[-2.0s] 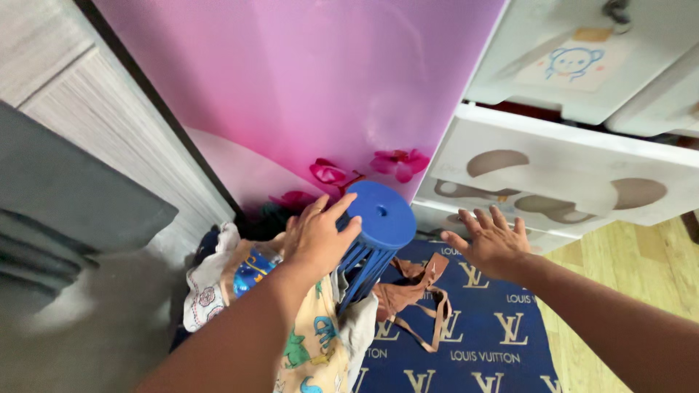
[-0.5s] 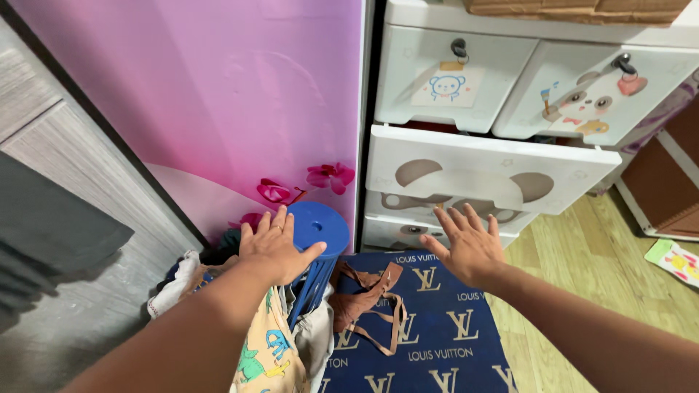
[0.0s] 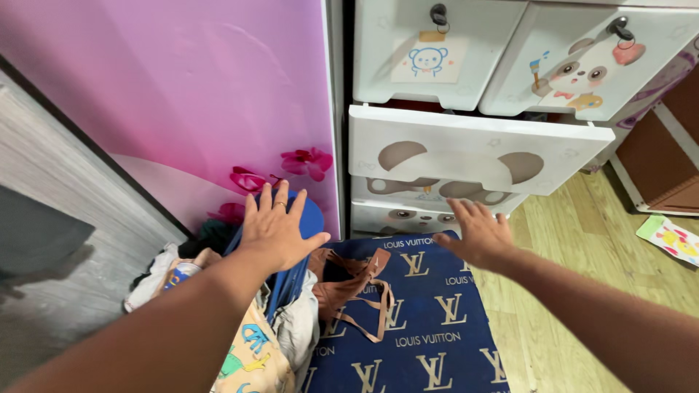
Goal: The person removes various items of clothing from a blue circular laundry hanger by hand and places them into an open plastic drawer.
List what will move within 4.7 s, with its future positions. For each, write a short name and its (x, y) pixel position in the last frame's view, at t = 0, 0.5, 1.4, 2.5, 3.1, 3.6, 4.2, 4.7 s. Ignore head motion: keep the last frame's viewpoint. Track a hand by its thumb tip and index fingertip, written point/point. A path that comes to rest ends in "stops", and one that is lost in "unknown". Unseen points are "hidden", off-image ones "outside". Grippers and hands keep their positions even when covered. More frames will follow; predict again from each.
white plastic drawer: (472, 155) (485, 150) (495, 166) (463, 196) (470, 196) (494, 204) (471, 280) (446, 319)
blue circular laundry hanger: (284, 246) (268, 251) (257, 253) (262, 216) stops
left hand: (327, 236)/(301, 187) (313, 232)/(281, 181) (294, 245)/(260, 199) (382, 180)/(350, 160) (386, 184)/(369, 174) (411, 191)/(401, 191) (378, 281)/(363, 285) (353, 314)/(342, 312)
right hand: (434, 240)/(451, 196) (456, 152)/(472, 114) (466, 201)/(466, 176) (528, 192)/(549, 165) (565, 175)/(591, 174) (583, 168)/(595, 166) (573, 233)/(582, 239) (548, 301)/(554, 305)

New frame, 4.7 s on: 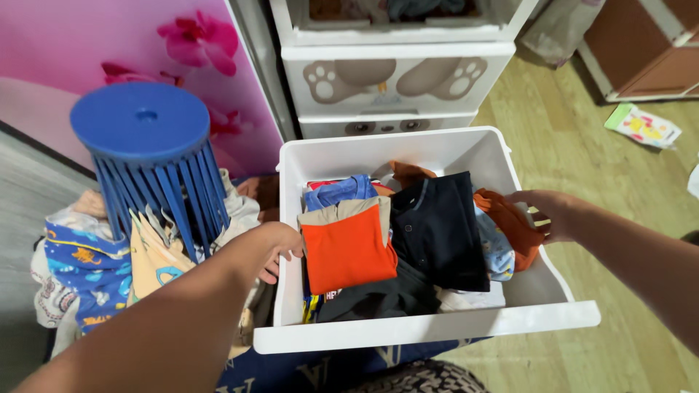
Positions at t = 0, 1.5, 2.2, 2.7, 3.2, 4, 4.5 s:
white plastic drawer: (410, 246) (443, 226) (429, 244) (412, 251) (432, 245) (431, 246) (459, 243)
left hand: (300, 256)/(290, 258) (295, 229)/(290, 210) (279, 269)/(277, 252) (273, 275)/(269, 253) (276, 298)/(264, 277) (285, 317)/(271, 294) (316, 290)/(307, 275)
right hand: (508, 201)/(515, 206) (384, 219)/(412, 218) (393, 270)/(398, 257) (389, 290)/(394, 272) (347, 278)/(353, 256) (349, 325)/(331, 299) (387, 319)/(372, 303)

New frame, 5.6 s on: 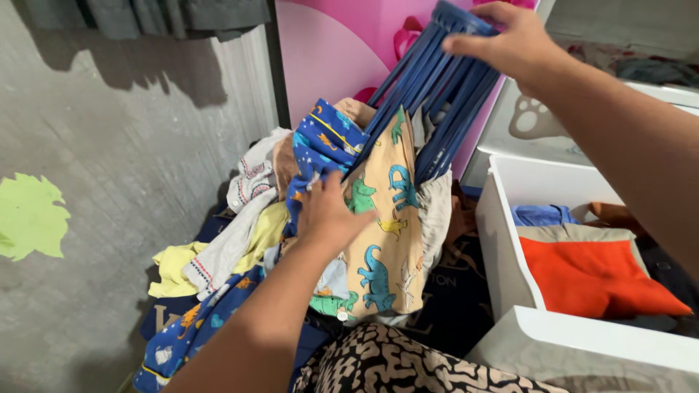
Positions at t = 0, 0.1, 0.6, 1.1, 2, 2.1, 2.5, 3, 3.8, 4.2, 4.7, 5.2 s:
blue circular laundry hanger: (439, 87) (432, 91) (434, 125) (453, 176) (532, 222) (531, 220) (527, 217) (530, 219) (521, 219) stops
black garment: hidden hidden hidden (305, 195) (305, 195) (305, 195) (244, 136) (192, 51) (574, 36) outside outside outside
blue space-print pajama pants: (319, 158) (319, 158) (286, 202) (271, 244) (351, 332) stops
peach dinosaur-print garment: (382, 229) (380, 235) (447, 331) stops
left hand: (374, 216)/(338, 170) (387, 239)/(351, 193) (401, 214)/(346, 147) (380, 235)/(362, 191) (463, 289)/(459, 245) (470, 285)/(472, 243) (366, 237)/(362, 222) (281, 98)/(261, 105) (478, 62)/(500, 34) (392, 189)/(394, 179) (353, 202)/(355, 192) (317, 200)/(321, 197)
right hand: (453, 44)/(471, 5) (450, 53)/(466, 19) (453, 146)/(474, 87) (466, 235)/(524, 128) (502, 165)/(492, 129) (464, 191)/(450, 166) (440, 143)/(436, 125) (438, 182)/(430, 158) (558, 8)/(527, 24) outside (530, 117)/(527, 110) (453, 187)/(439, 183)

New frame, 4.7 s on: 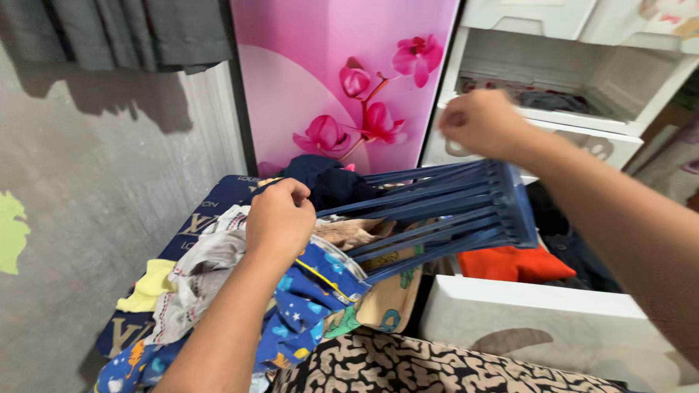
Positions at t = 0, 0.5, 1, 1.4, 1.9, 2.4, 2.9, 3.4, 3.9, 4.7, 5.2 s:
blue circular laundry hanger: (442, 216) (442, 216) (427, 222) (423, 224) (433, 223) (436, 226) (437, 216) (437, 216) (437, 216) (420, 224) (418, 220)
black garment: (568, 147) (568, 196) (568, 196) (568, 196) (568, 196) (568, 196) (568, 196) (568, 196) hidden hidden hidden
navy blue pants: (325, 183) (325, 183) (272, 144) (271, 153) (318, 150) (193, 188) (254, 101) (544, 67) (574, 224) stops
light grey printed garment: (202, 273) (202, 273) (202, 273) (202, 273) (202, 273) (202, 273) (202, 273) (202, 273) (202, 273) (248, 228) (244, 257)
left hand: (303, 204)/(306, 197) (273, 207)/(277, 204) (242, 159)/(259, 178) (213, 98)/(207, 102) (373, 137)/(364, 140) (58, 155)/(56, 167) (262, 10)/outside (357, 108)/(362, 103) (295, 145)/(297, 136) (247, 225)/(239, 220) (303, 211)/(297, 213)
right hand: (446, 132)/(444, 127) (394, 193)/(383, 190) (380, 152)/(377, 146) (376, 157)/(373, 141) (384, 163)/(380, 150) (386, 165)/(377, 153) (332, 156)/(340, 107) outside (525, 119)/(516, 111) (367, 188)/(359, 175) (365, 177)/(360, 164)

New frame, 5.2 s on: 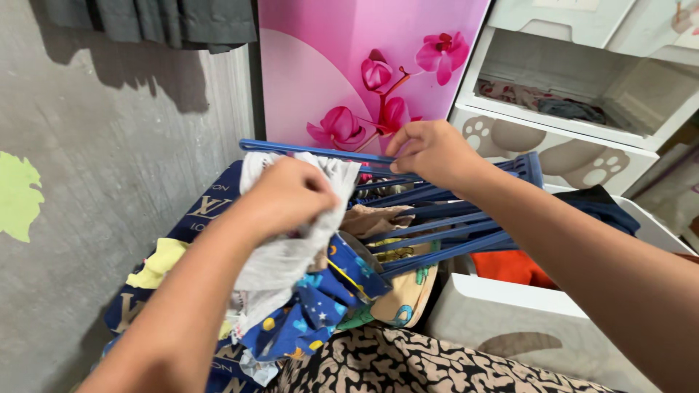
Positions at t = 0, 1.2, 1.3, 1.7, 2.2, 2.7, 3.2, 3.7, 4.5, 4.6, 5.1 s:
blue circular laundry hanger: (448, 216) (465, 219) (463, 219) (470, 218) (475, 215) (472, 217) (472, 217) (472, 217) (462, 213) stops
light grey printed garment: (289, 235) (290, 227) (299, 223) (318, 227) (357, 185) (411, 126) (632, 99) (598, 224) stops
beige towel: (374, 221) (374, 221) (374, 221) (374, 221) (374, 221) (374, 221) (374, 221) (374, 221) (308, 240) (309, 241) (302, 247)
left hand: (330, 199)/(323, 201) (262, 161)/(254, 159) (280, 155)/(274, 151) (316, 161)/(318, 143) unknown
right hand: (394, 170)/(389, 157) (410, 186)/(410, 176) (409, 184)/(410, 176) (409, 197)/(409, 189) (398, 202)/(396, 179) (376, 147)/(357, 148) (667, 85)/(679, 88) (509, 156)/(518, 131) (379, 242)/(370, 225) (375, 239)/(370, 220) (354, 232)/(355, 226)

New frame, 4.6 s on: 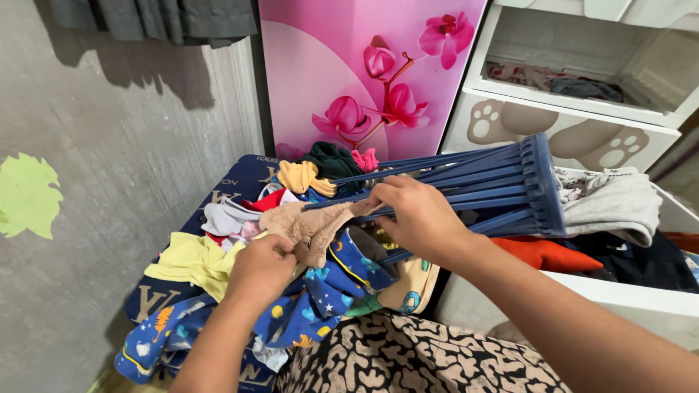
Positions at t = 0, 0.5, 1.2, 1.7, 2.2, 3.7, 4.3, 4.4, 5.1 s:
blue circular laundry hanger: (470, 196) (473, 193) (473, 201) (485, 197) (484, 206) (501, 168) (464, 178) (464, 182) (466, 184)
beige towel: (315, 227) (308, 235) (305, 235) (325, 167) (529, 99) (627, 199) stops
blue space-print pajama pants: (311, 300) (311, 300) (311, 300) (311, 300) hidden (300, 200) (317, 288) (315, 305) (315, 305)
pale yellow garment: (199, 265) (199, 265) (199, 265) (199, 265) (199, 265) (199, 265) (266, 264) (262, 271) (266, 260)
left hand: (293, 256)/(288, 252) (278, 258)/(276, 256) (292, 259)/(295, 235) (296, 117)/(316, 104) (380, 152)/(371, 128) (339, 166)/(322, 170) (271, 242)/(270, 241) (281, 247)/(272, 235) (303, 230)/(288, 226)
right hand: (381, 225)/(376, 206) (361, 218)/(361, 212) (369, 228)/(365, 221) (383, 192)/(393, 137) (557, 54)/(538, 51) (416, 183)/(411, 167) (414, 218)/(412, 212) (414, 211)/(411, 203) (405, 209)/(400, 199)

